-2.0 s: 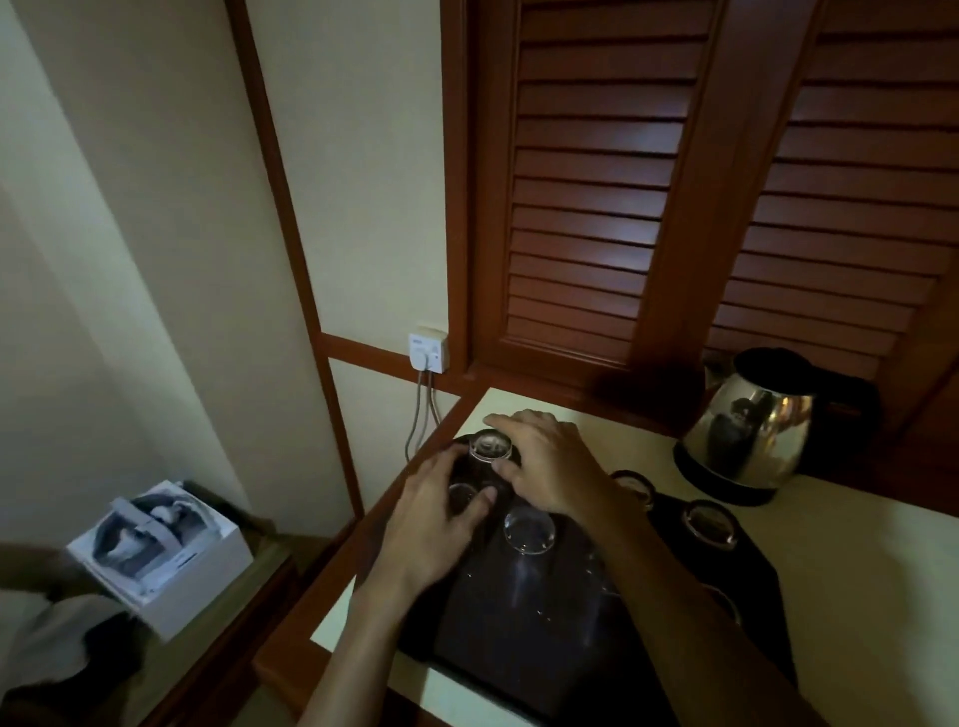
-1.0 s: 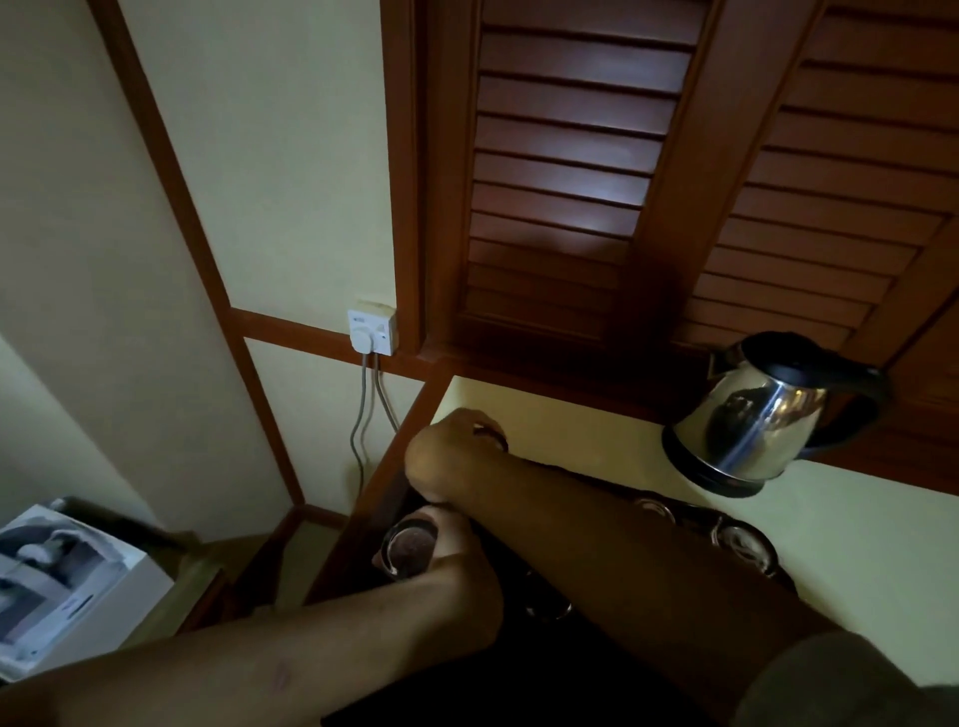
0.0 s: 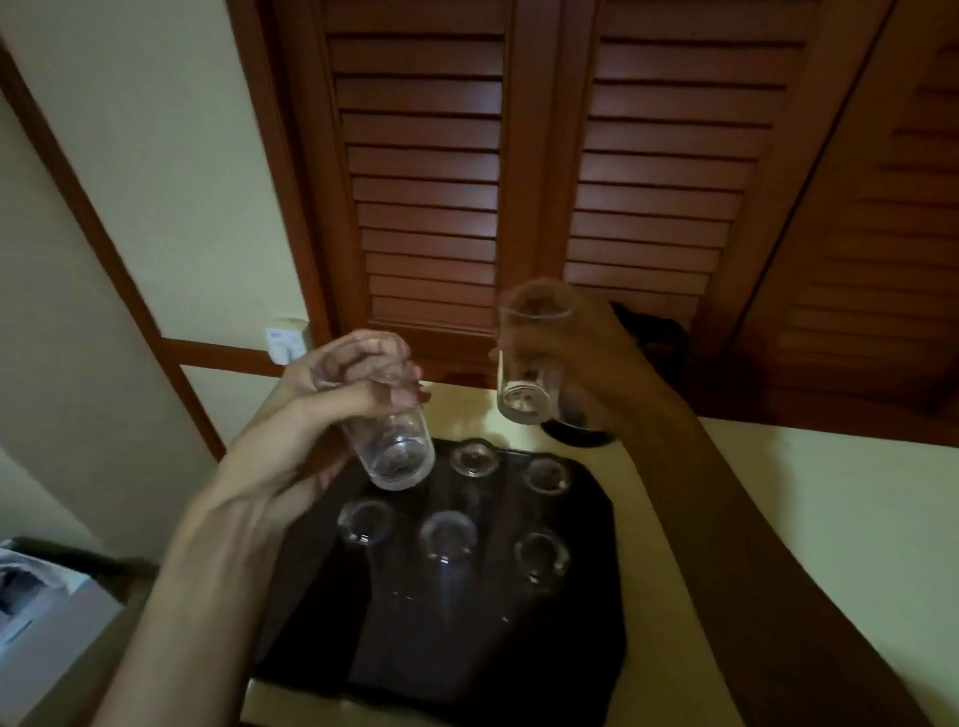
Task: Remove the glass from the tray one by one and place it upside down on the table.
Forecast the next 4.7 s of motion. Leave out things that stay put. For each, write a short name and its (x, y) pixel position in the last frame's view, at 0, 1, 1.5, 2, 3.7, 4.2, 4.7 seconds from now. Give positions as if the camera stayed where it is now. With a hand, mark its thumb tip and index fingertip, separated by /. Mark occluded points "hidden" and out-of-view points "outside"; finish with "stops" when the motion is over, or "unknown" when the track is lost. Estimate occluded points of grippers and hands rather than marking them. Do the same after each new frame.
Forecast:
clear drinking glass: (382, 427) (784, 616) (799, 626) stops
clear drinking glass: (533, 360) (750, 517) (733, 513) (739, 514) stops
clear drinking glass: (372, 541) (372, 541) (372, 541) (372, 541) (346, 511) (299, 514) (255, 516)
clear drinking glass: (404, 466) (404, 466) (404, 466) (404, 466) (384, 448) (376, 454) (369, 460)
left hand: (416, 407)/(416, 358) (822, 631)/(790, 579) (834, 654)/(820, 605) (826, 657)/(807, 610) (369, 510)/(359, 466) unknown
right hand: (495, 349)/(502, 317) (723, 530)/(731, 500) (712, 528)/(718, 497) (717, 530)/(721, 495) (382, 463)/(367, 428) unknown

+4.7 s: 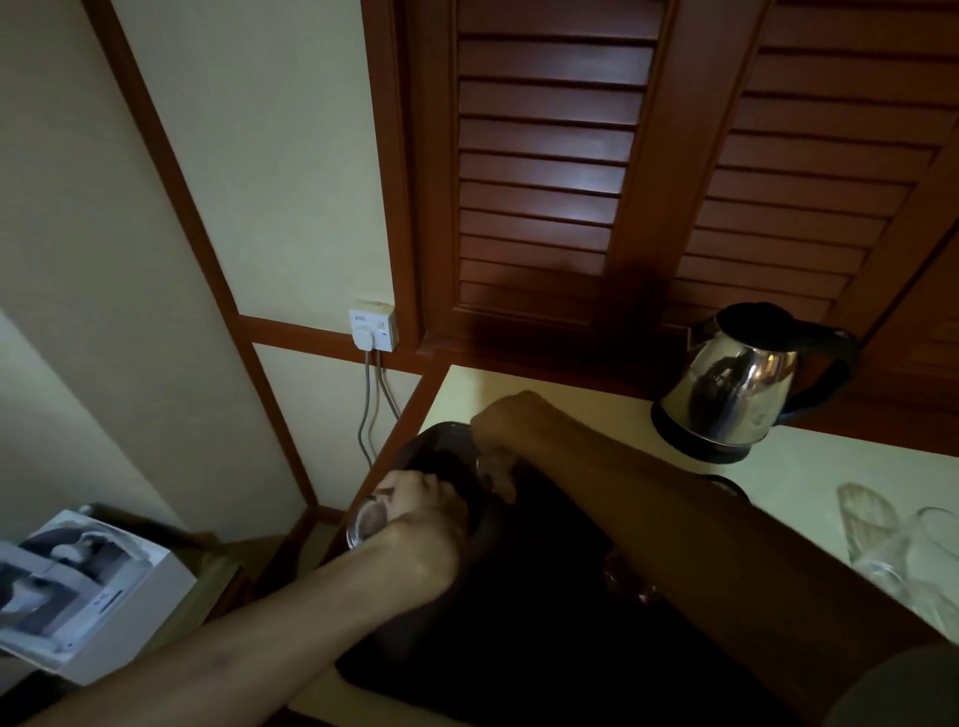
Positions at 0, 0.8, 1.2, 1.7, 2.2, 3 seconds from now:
clear drinking glass: (382, 520) (864, 542) outside outside outside outside
clear drinking glass: (494, 465) (909, 429) outside outside outside outside
left hand: (438, 533)/(430, 502) (923, 577)/(879, 504) outside outside outside outside
right hand: (501, 485)/(499, 454) (892, 434)/(889, 376) outside outside outside outside

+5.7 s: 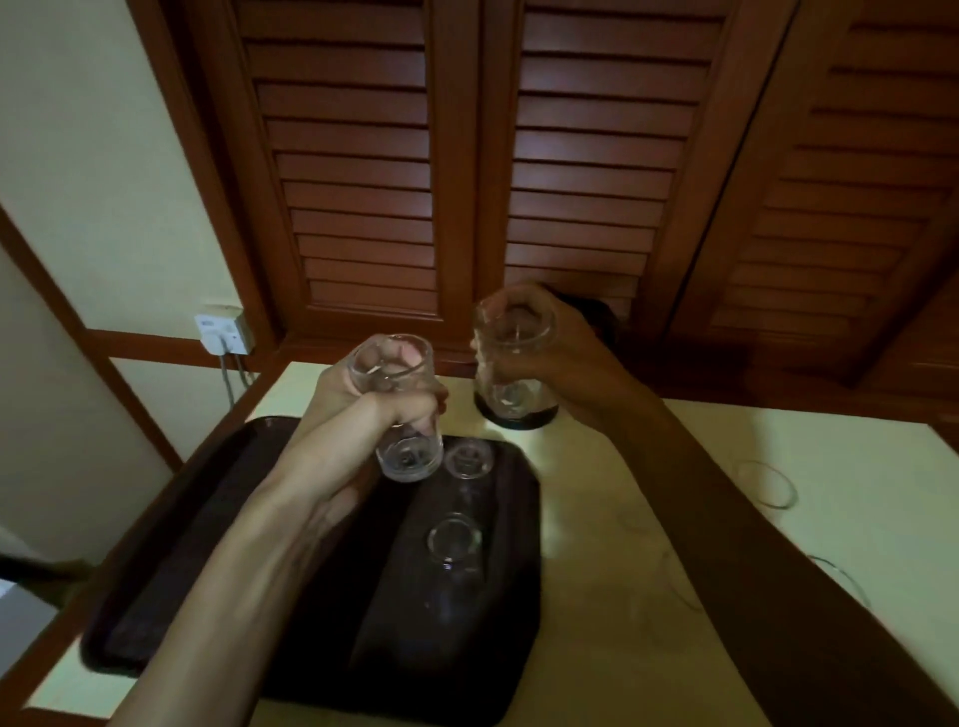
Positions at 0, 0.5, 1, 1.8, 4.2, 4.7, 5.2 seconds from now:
clear drinking glass: (400, 409) (925, 493) outside outside hidden hidden hidden
clear drinking glass: (515, 357) (884, 407) (875, 488) (857, 511) hidden (849, 511) (849, 511)
clear drinking glass: (454, 564) (454, 564) (454, 564) (454, 564) hidden (322, 427) (649, 401)
clear drinking glass: (468, 477) (468, 477) (468, 477) (468, 477) (397, 462) (434, 423) (748, 396)
left hand: (444, 420)/(448, 386) (925, 528)/(893, 456) outside outside/(942, 593) unknown
right hand: (485, 383)/(487, 324) (879, 434)/(860, 368) (887, 526)/(857, 467) (871, 549)/(828, 463) (406, 494)/(420, 460) (396, 428)/(413, 406) (675, 398)/(665, 348)

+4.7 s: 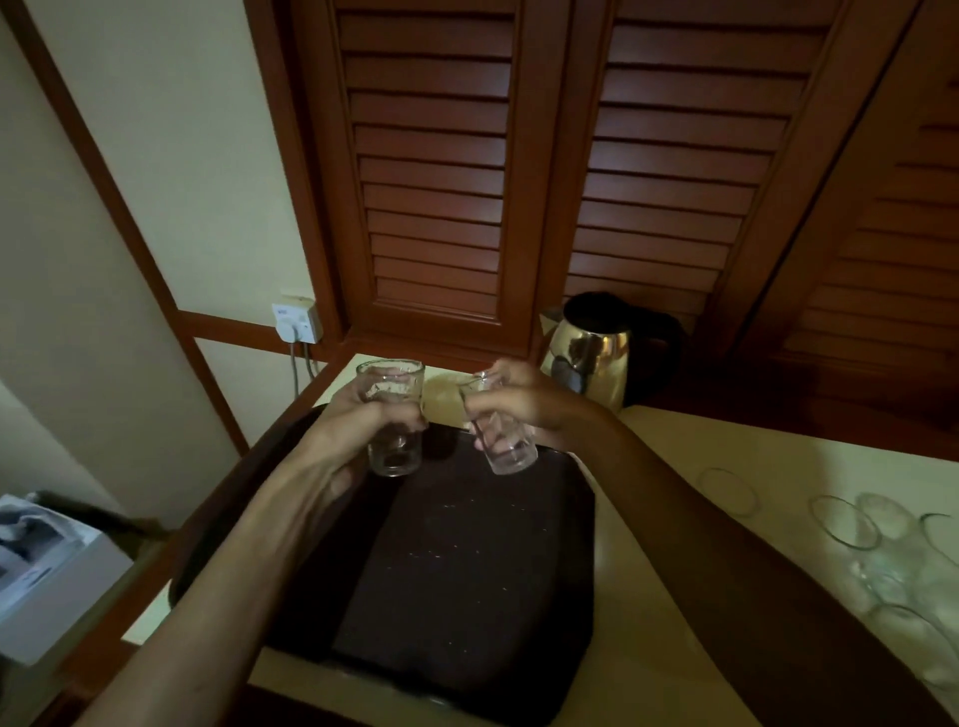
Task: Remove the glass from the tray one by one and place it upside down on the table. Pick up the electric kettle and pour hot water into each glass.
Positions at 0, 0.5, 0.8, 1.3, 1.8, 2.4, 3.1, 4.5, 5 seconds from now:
clear drinking glass: (393, 417) (696, 412) outside outside outside outside outside stops
clear drinking glass: (499, 423) (792, 414) outside outside outside outside outside stops
steel electric kettle with black handle: (589, 354) (589, 354) (589, 354) (589, 354) (589, 354) (589, 354) (589, 354) (595, 362) (613, 338)
left hand: (424, 432)/(422, 388) (784, 420)/(730, 367) outside outside outside outside outside (578, 293)/(576, 323) (596, 252)/(579, 289)
right hand: (460, 424)/(476, 405) (755, 420)/(747, 368) outside outside outside outside outside (664, 304)/(664, 347) (676, 278)/(691, 317)

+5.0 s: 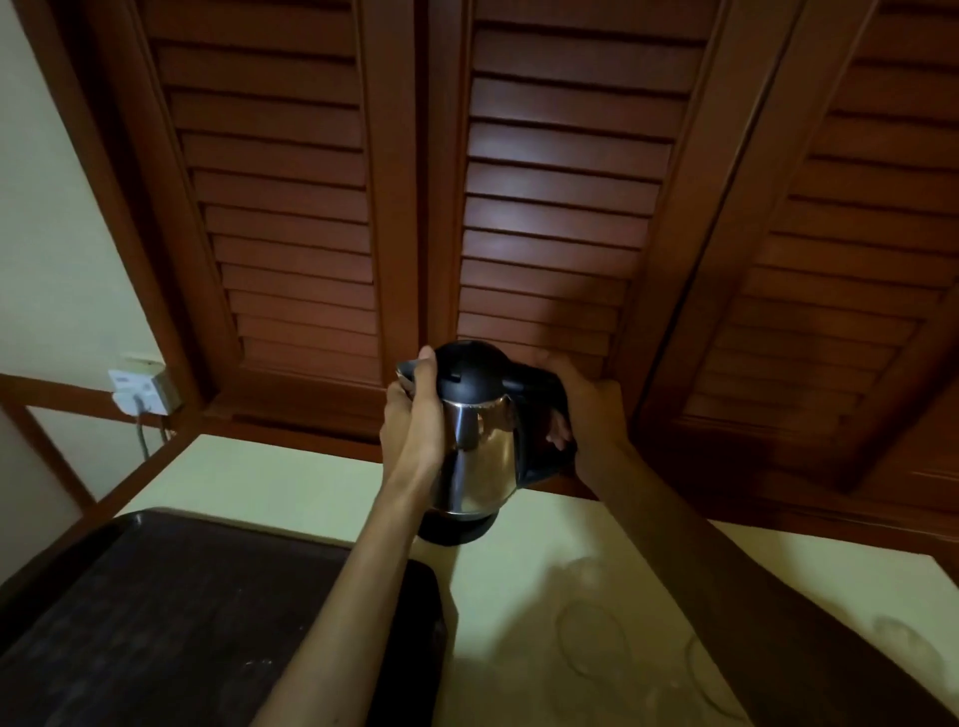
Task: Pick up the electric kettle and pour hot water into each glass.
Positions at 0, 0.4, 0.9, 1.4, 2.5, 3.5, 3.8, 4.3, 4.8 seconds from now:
steel electric kettle with black handle: (470, 430) (566, 424) outside outside outside outside outside outside outside
left hand: (424, 340)/(429, 373) (446, 405)/(505, 444) outside outside outside outside outside outside outside
right hand: (538, 361)/(550, 411) (756, 300)/(739, 374) unknown

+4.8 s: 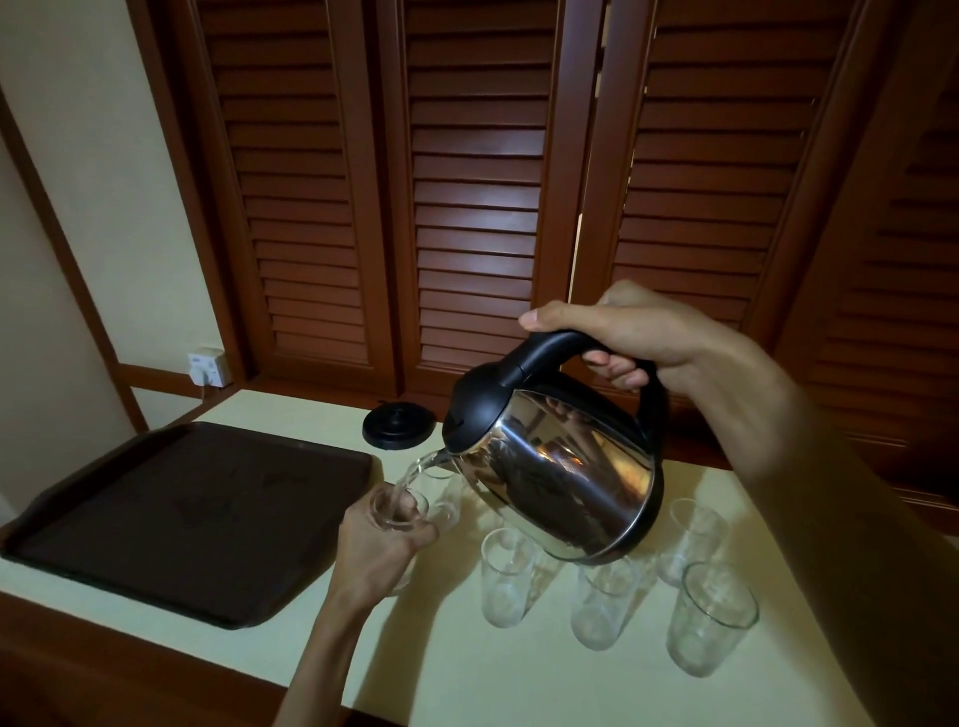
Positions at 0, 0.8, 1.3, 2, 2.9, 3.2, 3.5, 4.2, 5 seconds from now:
clear drinking glass: (397, 532) (417, 496) (412, 528) (418, 550) (427, 557) stops
clear drinking glass: (506, 577) (506, 577) (506, 577) (506, 577) (504, 560) (527, 522) (538, 520) (537, 544) (544, 518)
steel electric kettle with black handle: (554, 459) (558, 460) (569, 466) (612, 467) (708, 490) (741, 498) (759, 498) (801, 504) (805, 521)
left hand: (437, 531)/(408, 522) (449, 489)/(438, 470) (445, 527)/(428, 507) (458, 549)/(426, 504) (536, 574)/(514, 554) (564, 540)/(536, 517) (577, 533)/(548, 513) (570, 562)/(546, 539) (578, 524)/(558, 496)
right hand: (516, 325)/(583, 357) (576, 324)/(630, 383) (622, 327)/(667, 396) (670, 332)/(716, 402) (736, 341)/(764, 398) (720, 343)/(794, 394) (714, 353)/(755, 392) (756, 331)/(844, 398) (819, 346)/(899, 431)

